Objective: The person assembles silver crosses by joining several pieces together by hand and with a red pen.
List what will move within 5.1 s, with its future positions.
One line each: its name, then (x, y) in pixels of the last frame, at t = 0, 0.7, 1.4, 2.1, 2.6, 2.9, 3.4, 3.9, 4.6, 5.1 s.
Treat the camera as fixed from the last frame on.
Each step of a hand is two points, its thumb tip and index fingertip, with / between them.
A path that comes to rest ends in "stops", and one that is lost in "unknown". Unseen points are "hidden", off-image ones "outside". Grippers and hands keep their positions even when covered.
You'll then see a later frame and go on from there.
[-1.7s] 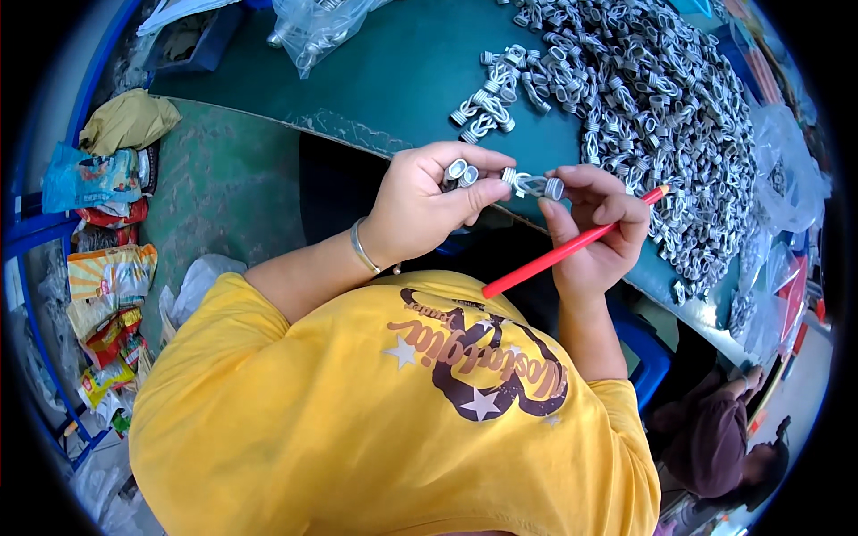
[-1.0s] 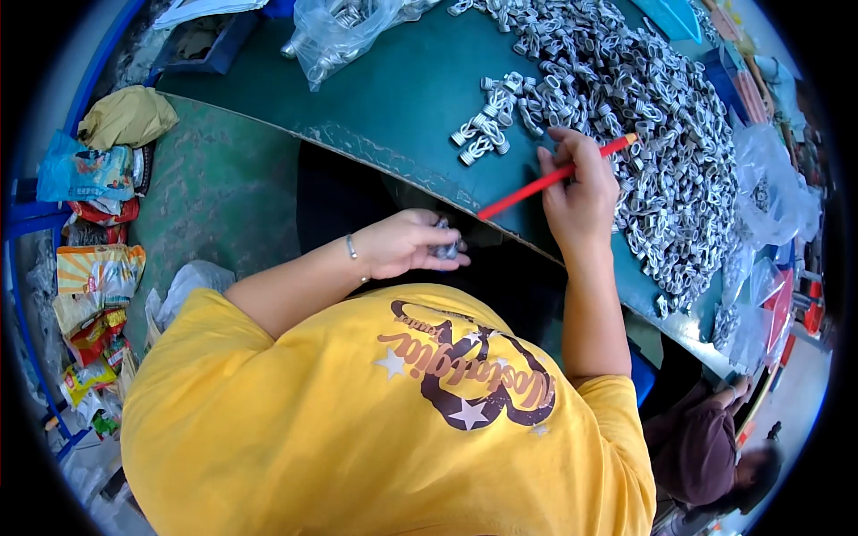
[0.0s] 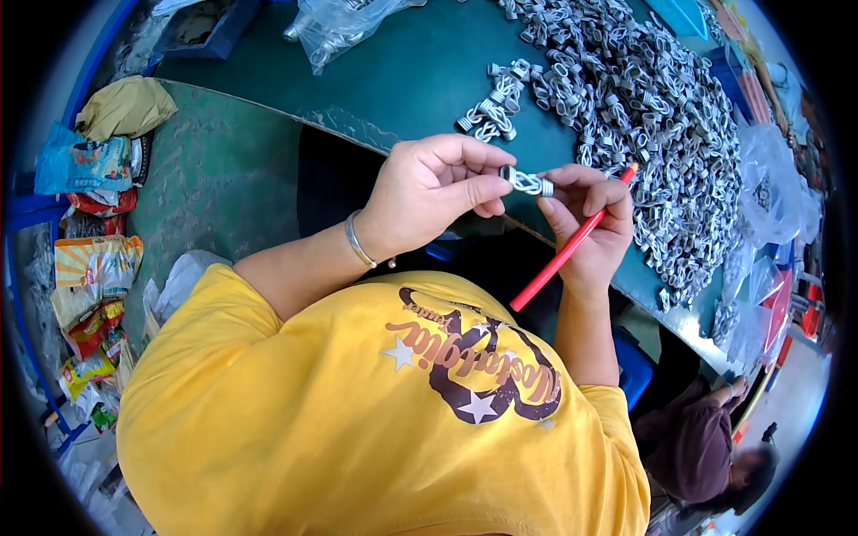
red pencil: (575, 237) (536, 148) (553, 212) (551, 234) (517, 164) (558, 221) (554, 236) (554, 254) (504, 232) (770, 210)
silver knotted metal piece: (527, 182) (433, 138) (461, 152) (439, 182) hidden hidden hidden hidden hidden hidden
silver knotted metal piece: hidden hidden (512, 162) (468, 185) (417, 140) (453, 161) (463, 182) (459, 186) hidden hidden
silver knotted metal piece: hidden hidden hidden hidden (505, 126) (515, 164) (514, 192) (515, 203) (444, 224) (412, 224)
left hand: (501, 183)/(510, 163) (462, 139)/(462, 136) (497, 162)/(498, 137) (470, 151)/(493, 160) (449, 138)/(446, 140) (485, 171)/(488, 150) (497, 200)/(502, 172) (483, 191)/(499, 187) (451, 189)/(477, 199) (429, 209)/(443, 209)
right hand: (543, 202)/(583, 205) (522, 133)/(542, 131) (526, 179)/(559, 183) (519, 183)/(561, 195) (498, 152)/(525, 148) (525, 183)/(563, 193) (525, 202)/(561, 207) (509, 218)/(572, 231) (466, 235)/(491, 221) (779, 190)/(779, 208)

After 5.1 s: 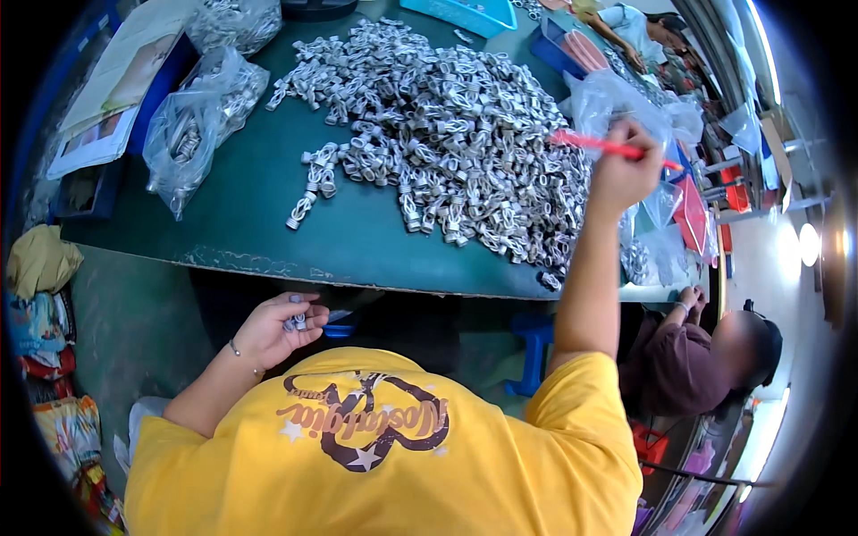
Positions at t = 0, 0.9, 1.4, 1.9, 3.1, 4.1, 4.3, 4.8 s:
red pencil: (614, 149) (397, 228) (434, 279) (420, 281) (398, 288) (395, 282) (392, 268) (387, 244)
silver knotted metal piece: hidden (355, 207) (366, 245) (371, 250) (358, 255) (348, 240) (301, 258) (295, 227)
silver knotted metal piece: (302, 210) (302, 210) (302, 210) (302, 210) (302, 210) (302, 210) (302, 210) (339, 220)
left hand: (305, 301)/(317, 297) (298, 258)/(295, 244) (352, 262)/(348, 235) (344, 261)/(347, 242) (336, 257)/(346, 241) (319, 233)/(338, 223) (303, 225)/(324, 228) (320, 228)/(321, 212)
right hand: (616, 125)/(623, 142) (372, 205)/(395, 207) (394, 239)/(415, 243) (383, 261)/(424, 249) (361, 267)/(401, 263) (353, 263)/(390, 265) (358, 241)/(383, 243) (357, 231)/(384, 227)

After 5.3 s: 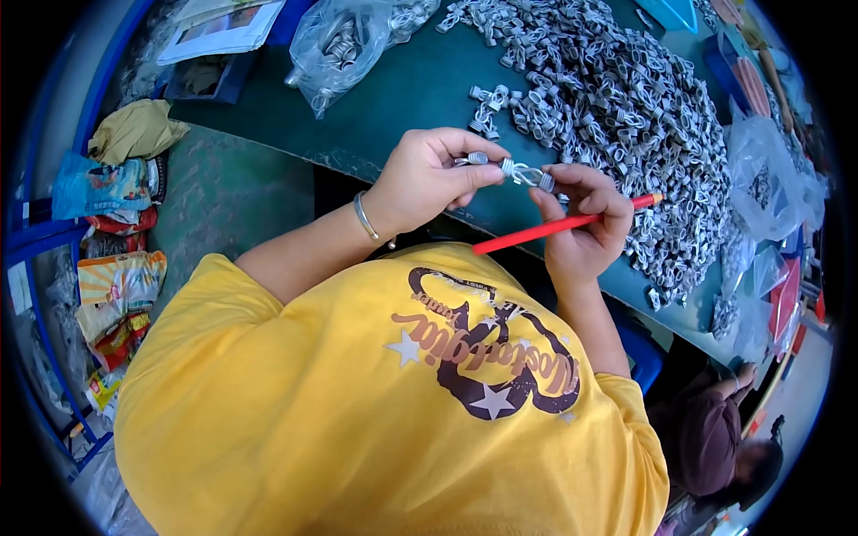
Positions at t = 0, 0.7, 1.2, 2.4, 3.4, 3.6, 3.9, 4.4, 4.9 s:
red pencil: (567, 224) (517, 170) (572, 206) (527, 191) (561, 216) (562, 223) (556, 212) (528, 203) (565, 222)
silver knotted metal piece: (527, 174) (420, 140) (484, 148) hidden hidden hidden hidden hidden hidden
silver knotted metal piece: hidden (494, 144) (535, 159) (441, 166) hidden hidden hidden hidden hidden
silver knotted metal piece: hidden hidden hidden (499, 148) (525, 176) (524, 175) (457, 172) (445, 163) hidden
left hand: (493, 177)/(499, 163) (450, 140)/(448, 138) (512, 170)/(516, 151) (462, 128)/(473, 138) (509, 187)/(514, 167) (502, 177)/(512, 166) (467, 138)/(489, 142) (476, 145)/(476, 146) (503, 182)/(507, 163)
right hand: (533, 190)/(578, 202) (517, 157)/(516, 150) (554, 173)/(579, 171) (534, 182)/(531, 176) (536, 189)/(571, 194) (528, 194)/(578, 200) (533, 179)/(567, 193) (511, 189)/(530, 189) (539, 181)/(559, 188)

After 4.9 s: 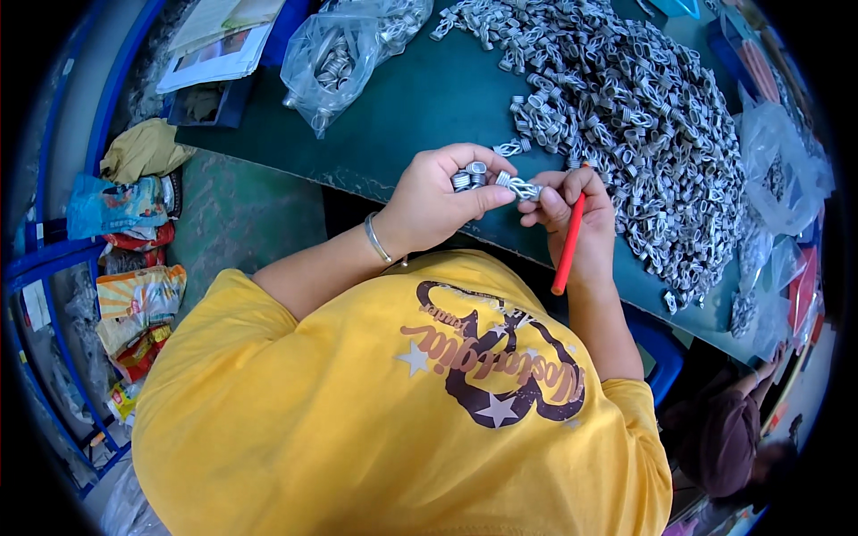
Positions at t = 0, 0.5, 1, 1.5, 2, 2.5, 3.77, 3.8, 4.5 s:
red pencil: (572, 230) (568, 244) (559, 192) (550, 192) (576, 242) (550, 255) (578, 206) (577, 207) (580, 231)
silver knotted metal piece: (517, 186) (526, 188) (404, 250) hidden hidden hidden hidden hidden hidden
silver knotted metal piece: (511, 147) (511, 147) (511, 147) (516, 172) (509, 202) (498, 206) (487, 155) (487, 157) (492, 173)
silver knotted metal piece: hidden hidden hidden hidden hidden hidden (538, 159) (537, 161) (543, 183)
left hand: (506, 194)/(510, 173) (504, 188)/(511, 168) (426, 228)/(446, 230) (471, 201)/(472, 195) (486, 208)/(493, 187) (488, 174)/(508, 179) (511, 166)/(512, 150) (510, 167)/(513, 152) (511, 181)/(521, 166)
right hand: (544, 189)/(566, 195) (533, 216)/(584, 217) (554, 175)/(552, 169) (550, 178)/(553, 174) (540, 202)/(566, 204) (514, 222)/(552, 233) (569, 154)/(582, 161) (571, 158)/(585, 164) (549, 198)/(602, 200)

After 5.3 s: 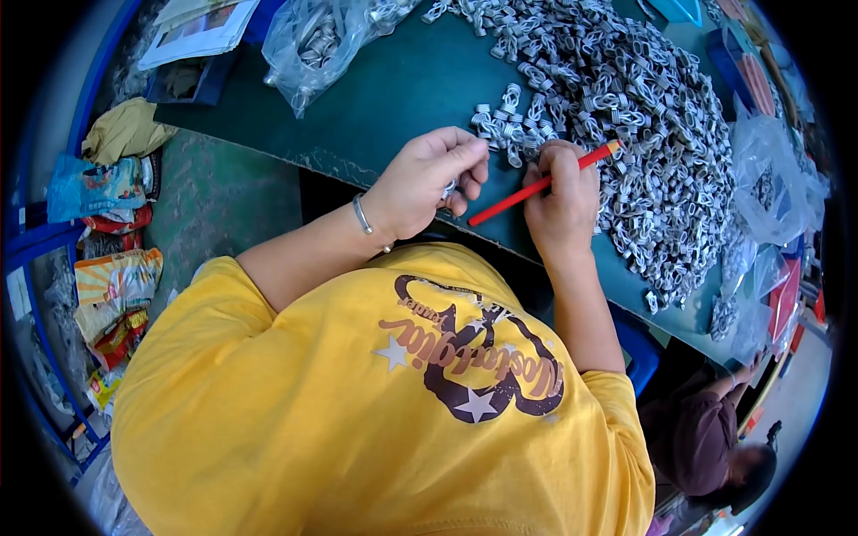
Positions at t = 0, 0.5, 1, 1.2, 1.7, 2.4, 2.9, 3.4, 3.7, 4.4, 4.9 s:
red pencil: (544, 184) (541, 180) (535, 183) (552, 184) (539, 208) (541, 247) (536, 181) (610, 227) (592, 240) (598, 264) (595, 265)
silver knotted metal piece: (449, 189) (465, 154) (468, 152) (459, 139) (461, 158) (446, 194) hidden hidden hidden hidden hidden
silver knotted metal piece: hidden hidden (502, 150) (509, 158) (510, 164) (482, 183) (400, 215) hidden hidden hidden hidden
silver knotted metal piece: hidden hidden hidden hidden hidden hidden (516, 148) (545, 171) (530, 183) (519, 177) (517, 169)
left hand: (479, 144)/(482, 157) (495, 170)/(501, 140) (500, 162)/(506, 135) (490, 142)/(494, 138) (503, 168)/(509, 146) (481, 159)/(500, 159) (420, 190)/(430, 193) (413, 251)/(422, 231) (493, 194)/(502, 175) (498, 187)/(504, 172) (492, 178)/(499, 165)
right hand: (535, 170)/(549, 162) (531, 164)/(545, 159) (523, 168)/(531, 168) (545, 151)/(558, 152) (526, 179)/(552, 178) (519, 195)/(560, 203) (515, 164)/(533, 166) (579, 167)/(598, 182) (566, 175)/(584, 191) (589, 219)/(573, 198) (587, 217)/(575, 207)

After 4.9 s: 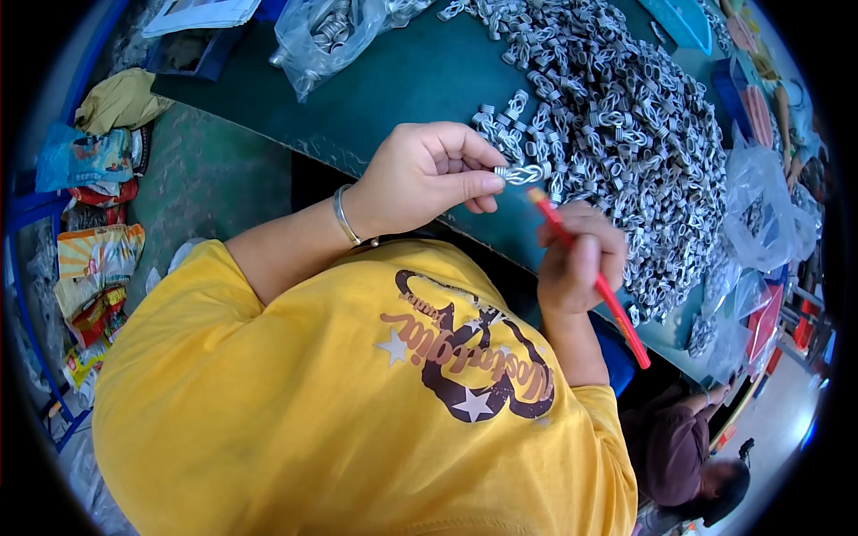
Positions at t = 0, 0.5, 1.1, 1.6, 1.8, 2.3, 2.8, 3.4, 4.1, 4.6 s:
red pencil: (589, 276) (599, 237) (596, 238) (610, 252) (631, 252) (613, 256) (544, 200) (549, 200) (557, 230) (565, 239)
silver knotted metal piece: (519, 174) (530, 167) (538, 158) (512, 152) hidden hidden hidden hidden hidden hidden
silver knotted metal piece: hidden hidden hidden hidden hidden hidden hidden (519, 156) (520, 185) (524, 180)
left hand: (494, 181)/(501, 168) (492, 172)/(505, 133) (497, 164)/(511, 135) (498, 159)/(508, 135) (496, 161)/(506, 136) outside (488, 125)/(497, 109) (496, 165)/(507, 146) (500, 186)/(511, 165) (495, 170)/(506, 160)
right hand: (584, 228)/(574, 217) (549, 191)/(594, 183) (567, 184)/(602, 170) (564, 185)/(564, 186) (593, 194)/(592, 184) (622, 201)/(607, 186) (532, 169)/(542, 154) (529, 172)/(545, 170) (529, 195)/(561, 192) (527, 198)/(576, 202)

